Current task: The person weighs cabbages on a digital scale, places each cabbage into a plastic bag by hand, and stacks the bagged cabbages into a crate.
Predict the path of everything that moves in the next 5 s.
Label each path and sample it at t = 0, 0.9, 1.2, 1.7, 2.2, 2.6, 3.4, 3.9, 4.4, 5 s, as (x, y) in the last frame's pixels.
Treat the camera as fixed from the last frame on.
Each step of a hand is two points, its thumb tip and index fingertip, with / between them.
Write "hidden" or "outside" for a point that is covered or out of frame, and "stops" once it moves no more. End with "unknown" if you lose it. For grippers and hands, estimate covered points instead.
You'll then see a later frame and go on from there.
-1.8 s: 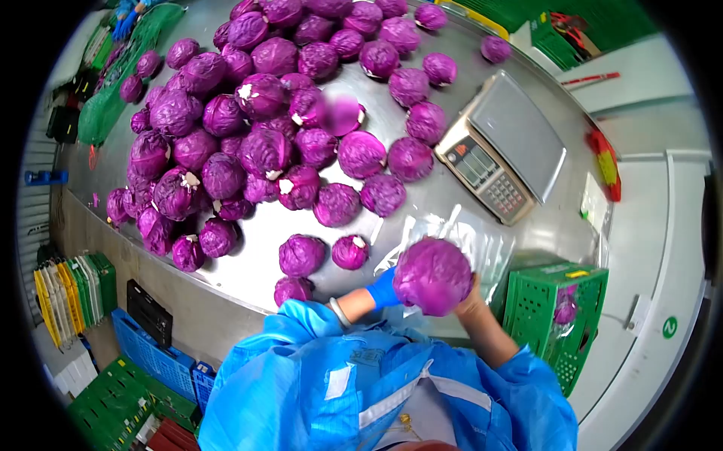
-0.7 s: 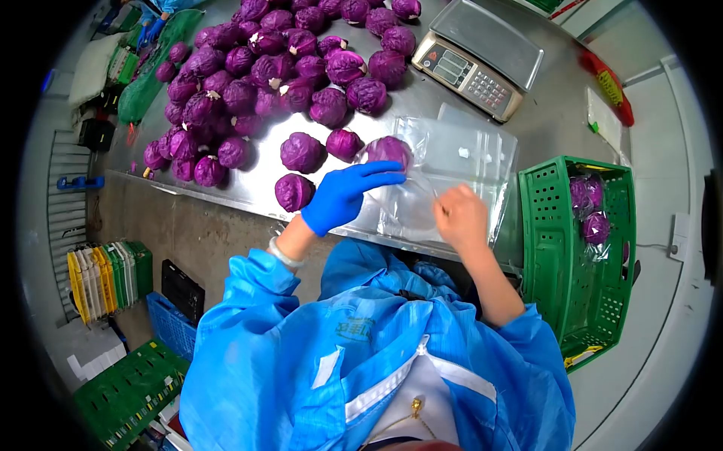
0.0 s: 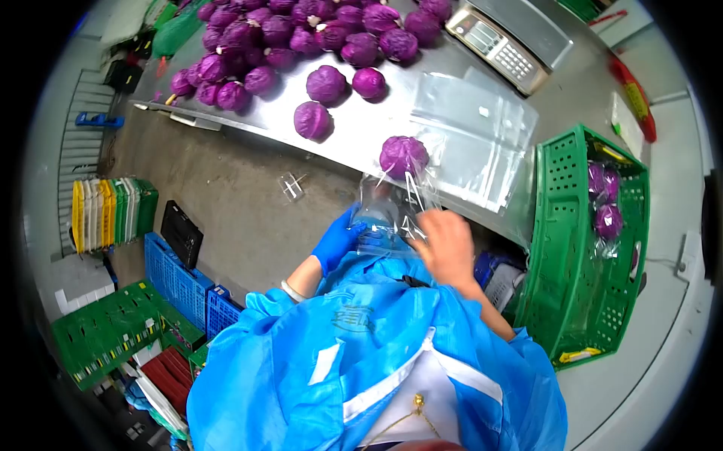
red cabbage: (403, 158) (403, 158) (403, 158) (411, 174) (398, 177) (408, 167) (600, 241) (622, 214) hidden hidden
clear plastic bag: (395, 197) (387, 206) (386, 200) (407, 183) (389, 176) (406, 162) (602, 244) (623, 220) hidden hidden
red cabbage: (308, 16) (308, 16) (308, 16) (308, 16) (308, 16) (308, 16) (308, 16) (308, 16) (308, 16) (308, 61)
left hand: (362, 227)/(358, 204) (350, 230)/(347, 198) (328, 213)/(323, 186) (367, 177)/(383, 186) (365, 161)/(377, 178) (400, 147)/(408, 145) (488, 166)/(489, 161) (467, 170)/(468, 169) (426, 137)/(425, 141) (412, 121)/(415, 125)
right hand: (416, 244)/(424, 219) (419, 276)/(421, 268) (469, 274)/(463, 252) (451, 176)/(434, 195) (403, 192)/(390, 160) (409, 171)/(418, 135) (608, 253)/(605, 247) (544, 204)/(541, 185) (355, 56)/(347, 27) (293, 50)/(285, 26)

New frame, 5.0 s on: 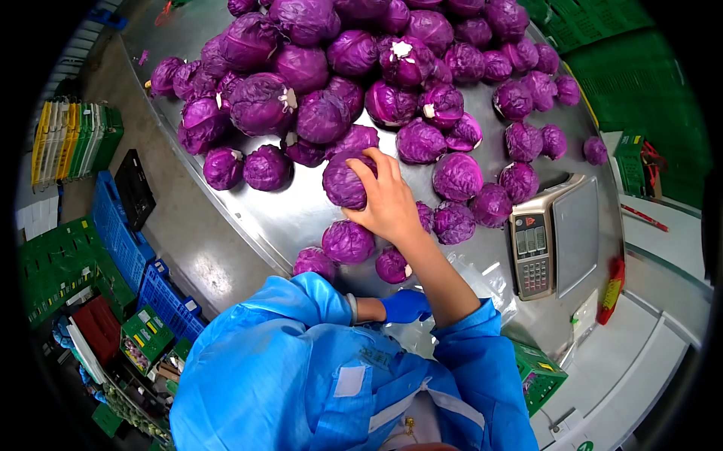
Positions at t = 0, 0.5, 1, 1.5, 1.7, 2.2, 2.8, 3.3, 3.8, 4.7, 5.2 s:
red cabbage: (349, 180) (316, 177) stops
red cabbage: (392, 101) (392, 101) (389, 95) (564, 185) (582, 235) (590, 242) (590, 242) (590, 242) (603, 293) (491, 239) (491, 239)
red cabbage: hidden hidden (435, 69) (435, 69) (435, 69) (448, 64) (600, 160) (600, 214) (607, 235) (586, 208) (451, 268)
left hand: (422, 312)/(422, 315) (419, 302)/(419, 307) (418, 304)/(418, 305) (419, 313)/(424, 316) (419, 320)/(429, 324) (433, 302)/(439, 303) (440, 300)/(449, 301) (444, 320)/(457, 323) (451, 317)/(466, 318) (447, 332)/(458, 332) (438, 337)/(447, 338)
right hand: (348, 208)/(353, 161) (395, 109)/(427, 81) (373, 87)/(421, 67) (588, 193)/(582, 181) (593, 227)/(597, 240) (447, 80)/(464, 57) (580, 165)/(614, 157) (582, 219)/(606, 199) (609, 308)/(613, 295) (583, 206)/(608, 206) (456, 296)/(462, 267)

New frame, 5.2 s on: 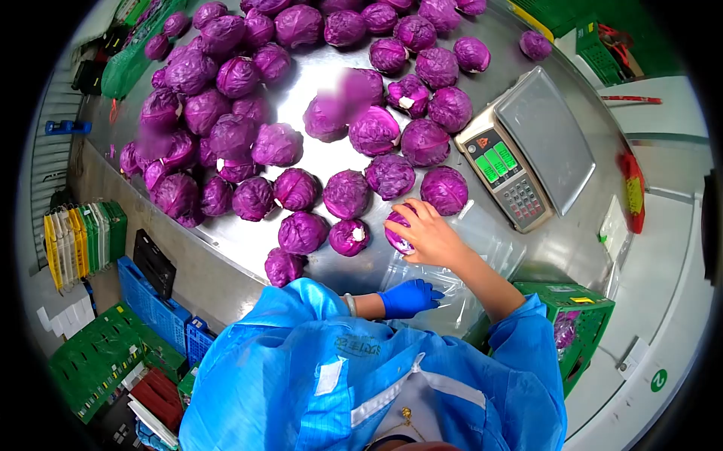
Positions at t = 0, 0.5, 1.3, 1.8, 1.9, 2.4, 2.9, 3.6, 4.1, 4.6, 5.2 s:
red cabbage: (404, 229) (424, 227) stops
red cabbage: (425, 142) (425, 142) (560, 143) (561, 140) (568, 143) (481, 337) (459, 326) (412, 377) (412, 377) (412, 377) (408, 352)
clear plastic bag: hidden hidden (468, 269) (476, 272) (474, 273) (479, 306) (448, 340) (401, 360) (395, 365) (389, 366) (396, 333)
left hand: (423, 307)/(436, 306) (419, 302)/(432, 301) (463, 301)/(481, 285) (474, 308)/(491, 294) (467, 304)/(488, 297) (464, 319)/(494, 297) (424, 362)/(468, 364) (363, 377)/(368, 361) (357, 366)/(355, 344) (357, 368)/(375, 365) (370, 322)/(383, 325)
right hand: (406, 255)/(391, 221) (426, 162)/(415, 123) (606, 174)/(632, 168) (557, 141)/(580, 121) (562, 139)/(577, 127) (489, 359)/(497, 312) (452, 365)/(472, 360) (416, 385)/(425, 385) (397, 408)/(402, 403) (403, 381)/(392, 378) (434, 359)/(445, 351)

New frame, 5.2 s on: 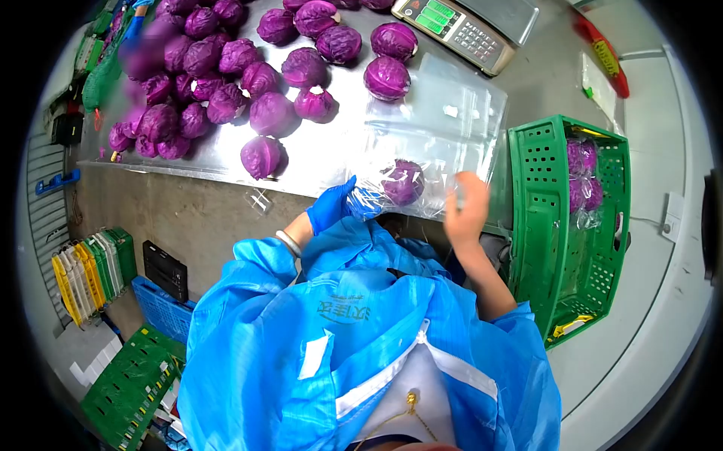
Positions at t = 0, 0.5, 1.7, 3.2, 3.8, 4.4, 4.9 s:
red cabbage: (402, 183) (398, 161) (586, 198) hidden hidden hidden hidden
clear plastic bag: (391, 189) (387, 178) (580, 204) hidden hidden hidden hidden
red cabbage: hidden hidden hidden hidden hidden outside (374, 18)
left hand: (355, 176)/(375, 186) (388, 157)/(392, 140) (414, 175)/(416, 171) (374, 118)/(384, 116) (380, 131)/(393, 127) (368, 118)/(379, 112) (376, 133)/(387, 131)
right hand: (441, 192)/(450, 176) (398, 182)/(401, 140) (593, 205)/(602, 198) outside outside outside outside

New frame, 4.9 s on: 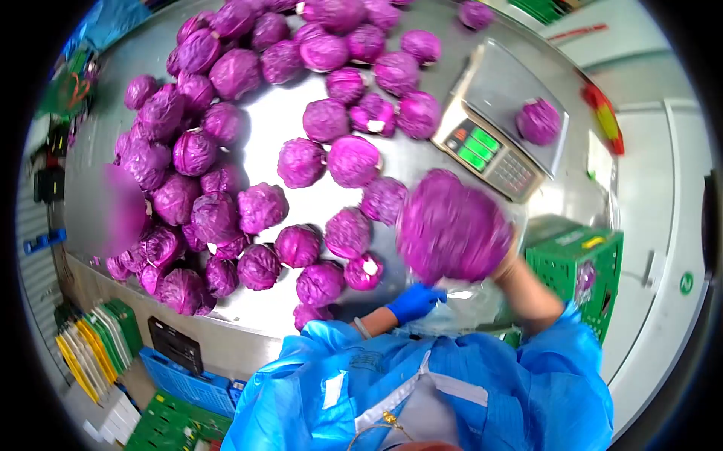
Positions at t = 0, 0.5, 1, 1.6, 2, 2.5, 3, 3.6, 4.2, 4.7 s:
red cabbage: (452, 231) (472, 332) (470, 327) (454, 350) (454, 350) (454, 350) (454, 350) (472, 346) (448, 334) (505, 321)
clear plastic bag: (458, 295) (494, 328) (491, 358) (455, 377) (458, 384) (459, 384) (466, 371) (487, 365) (445, 349) (519, 334)
left hand: (430, 306)/(439, 301) (461, 340)/(491, 320) (460, 367)/(496, 351) (411, 393)/(412, 376) (423, 396)/(420, 380) (409, 402)/(414, 393) (460, 381)/(476, 376) (461, 364)/(460, 360) (403, 340)/(402, 327) (500, 322)/(496, 299)
right hand: (501, 223)/(454, 201) (487, 361)/(497, 321) (496, 352)/(512, 342) (474, 380)/(478, 380) (432, 413)/(435, 408) (486, 382)/(489, 372) (470, 372)/(468, 365) (504, 348)/(493, 354) (451, 352)/(453, 332) (550, 331)/(526, 314)

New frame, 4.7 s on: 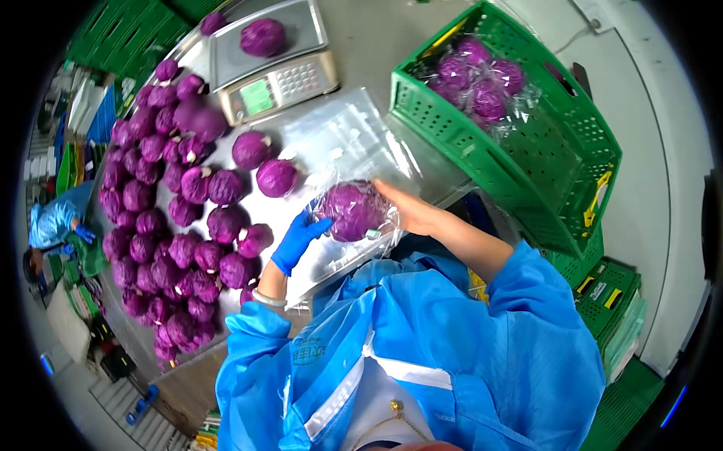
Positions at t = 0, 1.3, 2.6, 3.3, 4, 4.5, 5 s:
red cabbage: (263, 37) (263, 37) (378, 206) (360, 218) (366, 262) stops
red cabbage: (350, 211) (534, 113) stops
clear plastic bag: (354, 214) (539, 120) stops
clear plastic bag: hidden (345, 205) (329, 193) (383, 242) (383, 286) (384, 292) (388, 293)
left hand: (324, 217)/(323, 198) (327, 204)/(328, 197) (333, 225)/(346, 180) (335, 272)/(363, 256) (374, 315)/(355, 299) (376, 321)/(361, 302) (376, 337)/(355, 314)
right hand: (374, 183)/(359, 187) (366, 227)/(359, 220) (373, 223)/(381, 176) (415, 226)/(428, 232) (399, 342)/(399, 333) (390, 340)/(389, 334) (536, 280)/(531, 276)

